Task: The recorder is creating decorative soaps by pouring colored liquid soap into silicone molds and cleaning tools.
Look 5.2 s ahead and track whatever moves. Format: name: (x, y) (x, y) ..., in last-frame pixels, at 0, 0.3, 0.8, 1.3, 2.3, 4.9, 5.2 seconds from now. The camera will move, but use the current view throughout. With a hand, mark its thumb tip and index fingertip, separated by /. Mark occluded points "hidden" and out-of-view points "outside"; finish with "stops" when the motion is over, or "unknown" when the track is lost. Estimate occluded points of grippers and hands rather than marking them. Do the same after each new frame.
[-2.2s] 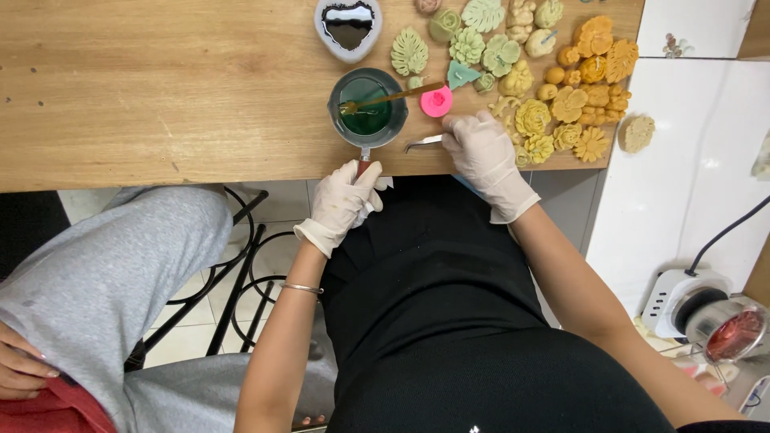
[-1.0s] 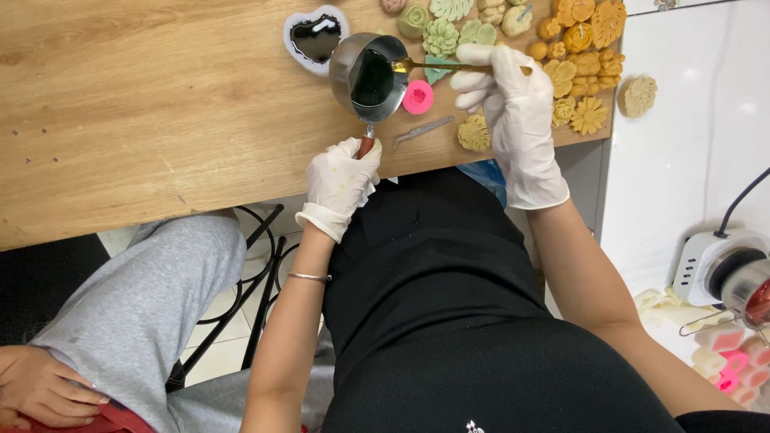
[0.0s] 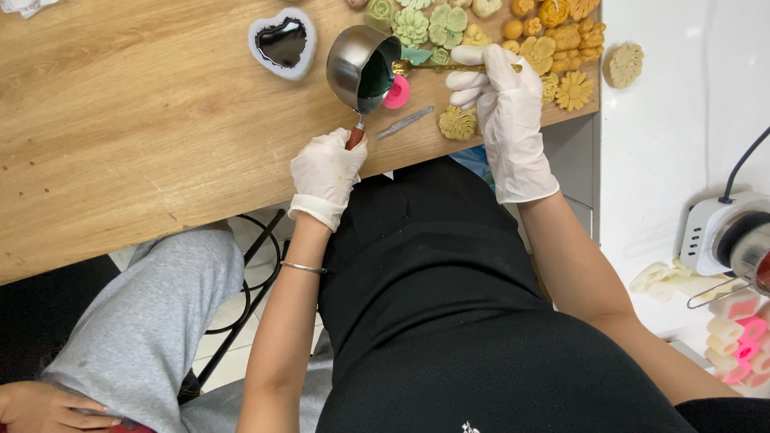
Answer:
small steel pot with wooden handle: (365, 69) (365, 70) (367, 68) (369, 69) (321, 93) hidden (315, 88)
long gold spoon: (455, 67) (457, 67) (457, 66) (457, 69) (376, 88) (309, 83) (309, 83)
left hand: (364, 132)/(353, 154) (363, 135)/(350, 151) (363, 137)/(352, 150) (362, 135)/(350, 152) (343, 164)/(350, 183) unknown
right hand: (499, 49)/(466, 54) (503, 48)/(468, 54) (504, 48)/(469, 54) (505, 51)/(469, 55) (391, 97)/(371, 87) unknown

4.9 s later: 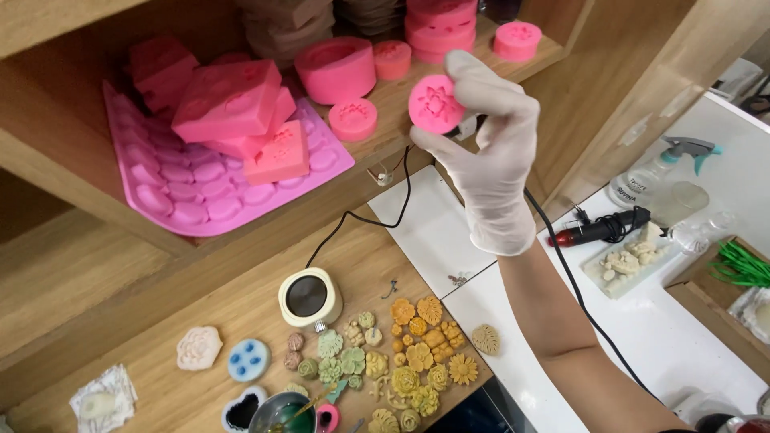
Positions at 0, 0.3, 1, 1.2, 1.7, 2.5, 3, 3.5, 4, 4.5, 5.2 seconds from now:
small steel pot with wooden handle: hidden (257, 432) outside outside outside (237, 431) (243, 422) (243, 421) (242, 422) (236, 423) (237, 425)
long gold spoon: (301, 413) (301, 413) (301, 413) (301, 413) (301, 413) (312, 379) (333, 372) (334, 368) (330, 369) (322, 374) (313, 378)
round pink silicone flower mold: (436, 105) (379, 230) (284, 410) (284, 425) (253, 431) stops
right hand: (410, 131)/(468, 91) (378, 256)/(411, 215) (291, 419)/(282, 398) outside/(277, 414) (265, 402)/(262, 396) (306, 402)/(307, 396) (329, 391)/(332, 390) (336, 382)/(338, 381) stops

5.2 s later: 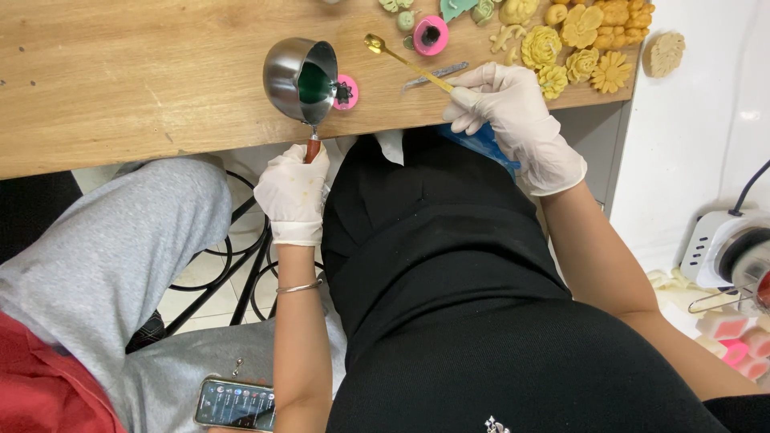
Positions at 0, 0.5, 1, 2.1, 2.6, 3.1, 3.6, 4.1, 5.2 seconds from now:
small steel pot with wooden handle: (301, 81) (296, 77) (306, 69) hidden hidden (414, 42) (300, 70) (254, 94) (294, 45)
long gold spoon: (420, 71) (418, 73) (339, 92) (345, 80) (345, 80) (345, 80) (345, 80) (345, 80) (370, 56)
round pink silicone flower mold: hidden hidden hidden hidden hidden hidden (459, 62) (364, 61) (339, 51)
crumpled white tissue: hidden hidden (329, 200) hidden hidden hidden (355, 189) (323, 202) (341, 153)
left hand: (322, 144)/(312, 159) (322, 142)/(316, 154) (335, 144)/(341, 162) unknown
right hand: (456, 87)/(454, 88) (453, 90)/(451, 91) (379, 92)/(385, 96) unknown

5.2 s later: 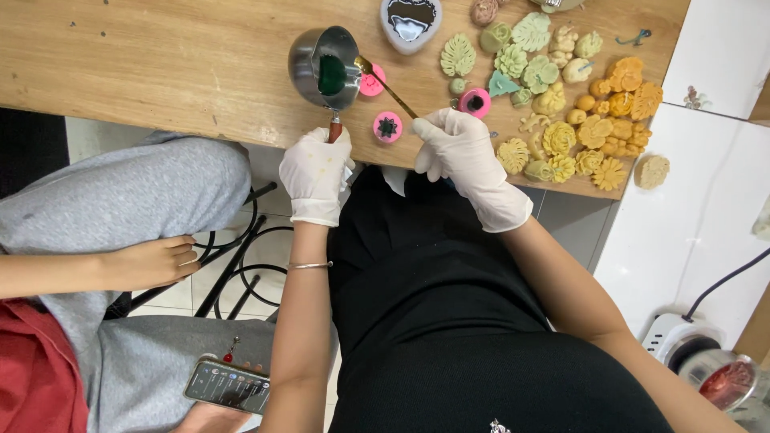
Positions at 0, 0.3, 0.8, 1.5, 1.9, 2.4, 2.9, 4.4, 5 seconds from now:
small steel pot with wooden handle: (325, 69) (331, 70) (330, 67) (331, 66) (330, 67) (329, 68) (332, 69) (326, 63) (309, 56)
long gold spoon: (395, 96) (411, 100) (416, 105) (416, 101) (415, 101) (415, 104) (418, 105) (420, 102) (469, 93)
crumpled white tissue: (346, 178) (348, 176) hidden hidden hidden hidden hidden (343, 179) (331, 187)
left hand: (347, 128)/(349, 146) (349, 128)/(351, 146) (343, 129)/(334, 143) (343, 130)/(335, 145) (340, 129)/(335, 148) (340, 128)/(335, 148) (342, 130)/(334, 148) (347, 125)/(349, 138) (337, 127)/(336, 144)
right hand: (417, 122)/(418, 133) (434, 125)/(430, 135) (441, 128)/(437, 141) (442, 126)/(436, 137) (442, 126)/(437, 138) (443, 126)/(437, 139) (446, 127)/(439, 139) (449, 125)/(443, 137) (504, 127)/(488, 137)

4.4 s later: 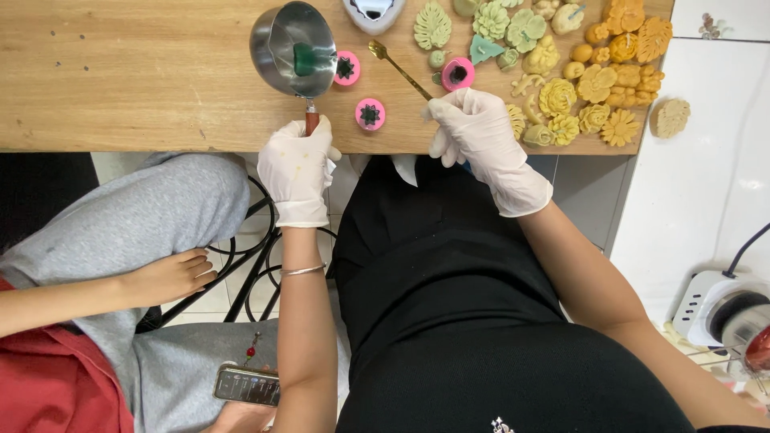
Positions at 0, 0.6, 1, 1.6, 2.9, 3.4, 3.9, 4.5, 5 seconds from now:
small steel pot with wooden handle: (294, 51) (269, 47) (333, 61) (378, 76) (522, 75) (572, 45) (536, 27) (273, 125) (231, 105)
long gold spoon: (409, 78) (461, 62) (436, 103) (419, 104) (558, 69) stops
clear plastic cup: hidden hidden hidden hidden outside hidden hidden (429, 72) (319, 40)
crumpled white tissue: (328, 172) (312, 183) (350, 198) (378, 210) hidden (525, 163) (488, 164) (328, 239) (296, 224)
left hand: (325, 116)/(331, 129) (309, 120)/(314, 137) (358, 137)/(357, 154) (395, 152)/(391, 168) (533, 146)/(520, 167) (559, 112)/(544, 134) (519, 109)/(505, 138) (318, 182)/(330, 195) (282, 166)/(295, 182)
right hand: (436, 102)/(431, 115) (497, 97)/(482, 110) (490, 136)/(477, 145) (463, 135)/(462, 139) outside unknown

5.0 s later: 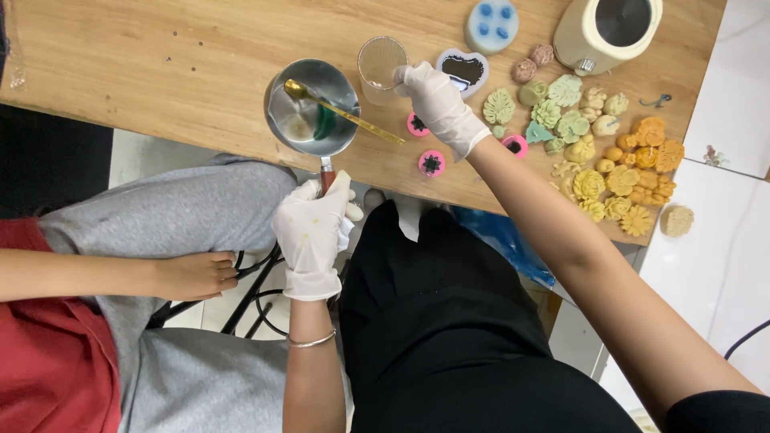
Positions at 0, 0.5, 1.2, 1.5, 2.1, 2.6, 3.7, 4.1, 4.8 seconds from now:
small steel pot with wooden handle: (312, 107) (341, 56) (356, 56) (366, 55) (367, 55) (352, 57) (302, 65) (311, 55) (368, 117)
long gold spoon: (344, 113) (375, 76) (446, 104) (451, 107) (449, 122) (454, 128) (683, 248) (702, 237) (701, 254)
clear plastic cup: (383, 70) (396, 88) stops
crumpled white tissue: (344, 233) (356, 183) hidden hidden hidden hidden hidden hidden (376, 239)
left hand: (344, 174)/(351, 192) (362, 125)/(364, 150) (346, 125)/(331, 142) (344, 128)/(333, 137) (348, 126)/(330, 136) (342, 123)/(323, 141) (304, 140)/(286, 154) (317, 123)/(298, 144) (389, 185)/(393, 199)
right hand: (404, 90)/(398, 81) (398, 104)/(392, 111) (455, 137)/(437, 148) (455, 142)/(440, 147) (450, 151)/(438, 162) (451, 157)/(439, 168) (659, 254)/(649, 254) (660, 235)/(680, 238) (533, 211)/(534, 205)

